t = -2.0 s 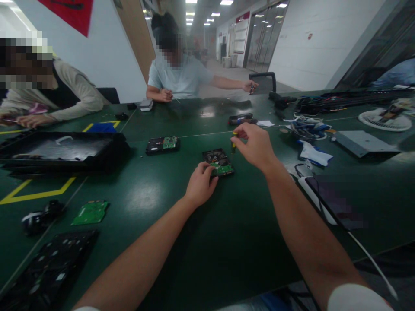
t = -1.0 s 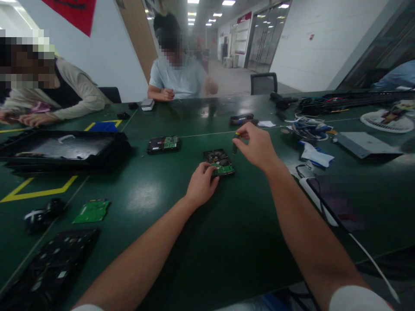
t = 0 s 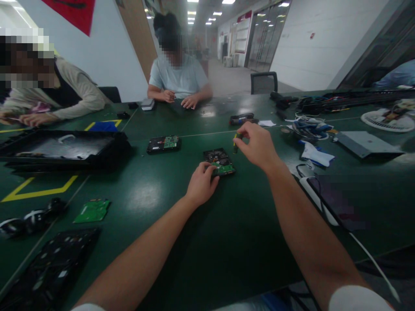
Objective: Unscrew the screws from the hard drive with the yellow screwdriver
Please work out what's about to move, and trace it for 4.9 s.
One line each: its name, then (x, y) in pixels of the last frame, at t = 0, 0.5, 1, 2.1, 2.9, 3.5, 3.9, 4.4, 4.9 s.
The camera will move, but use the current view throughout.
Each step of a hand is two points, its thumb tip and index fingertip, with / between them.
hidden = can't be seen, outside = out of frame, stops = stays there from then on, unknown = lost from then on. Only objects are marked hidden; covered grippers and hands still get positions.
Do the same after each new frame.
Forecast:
right hand: (237, 139)/(238, 135) (233, 140)/(237, 135) (237, 139)/(236, 133) (240, 149)/(234, 145) (240, 152)/(237, 146) (241, 154)/(233, 147) (240, 151)/(237, 148) (239, 150)/(236, 148) (237, 148)/(234, 146)

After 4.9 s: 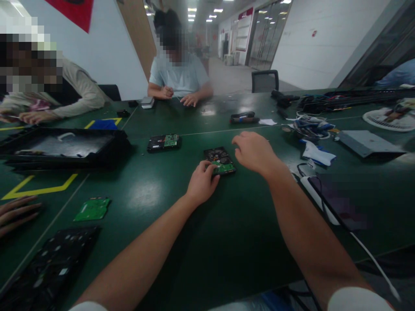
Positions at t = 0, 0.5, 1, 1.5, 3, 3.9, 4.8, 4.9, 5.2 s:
right hand: (238, 147)/(235, 144) (236, 145)/(236, 140) (231, 146)/(225, 139) (232, 130)/(226, 134) (244, 121)/(234, 139) (237, 126)/(236, 139) (235, 131)/(234, 140) (233, 133)/(234, 139) (235, 130)/(235, 139)

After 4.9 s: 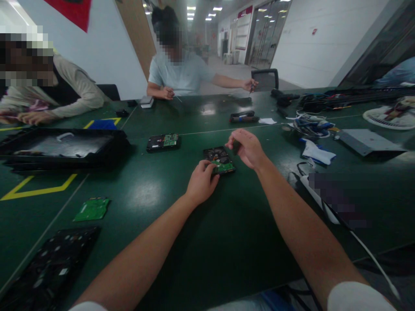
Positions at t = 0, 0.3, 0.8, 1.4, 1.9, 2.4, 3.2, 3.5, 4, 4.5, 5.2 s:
right hand: (232, 132)/(234, 139) (234, 129)/(234, 138) (236, 126)/(235, 139) (234, 127)/(233, 140) (227, 133)/(233, 139) (241, 122)/(232, 137) (241, 121)/(228, 134) (235, 126)/(228, 136) (231, 130)/(231, 140) (246, 120)/(233, 141) (237, 126)/(230, 140)

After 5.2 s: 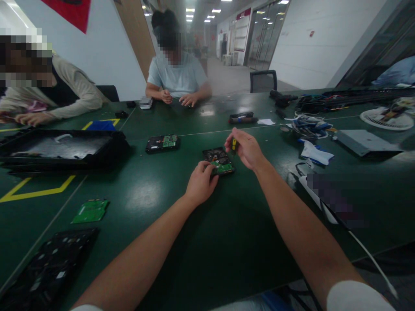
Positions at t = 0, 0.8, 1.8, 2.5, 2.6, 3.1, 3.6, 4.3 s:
right hand: (235, 127)/(229, 140) (234, 126)/(228, 136) (233, 129)/(232, 137) (240, 123)/(232, 140) (243, 122)/(232, 141) (229, 134)/(227, 138) (234, 126)/(232, 138) (232, 126)/(227, 136)

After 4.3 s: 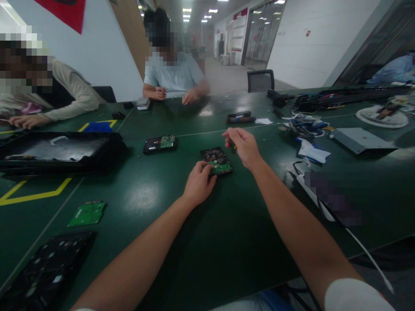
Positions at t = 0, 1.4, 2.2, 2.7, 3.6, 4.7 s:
right hand: (229, 126)/(224, 136) (233, 123)/(224, 130) (240, 119)/(226, 132) (229, 128)/(225, 132) (235, 125)/(225, 136) (225, 134)/(226, 136)

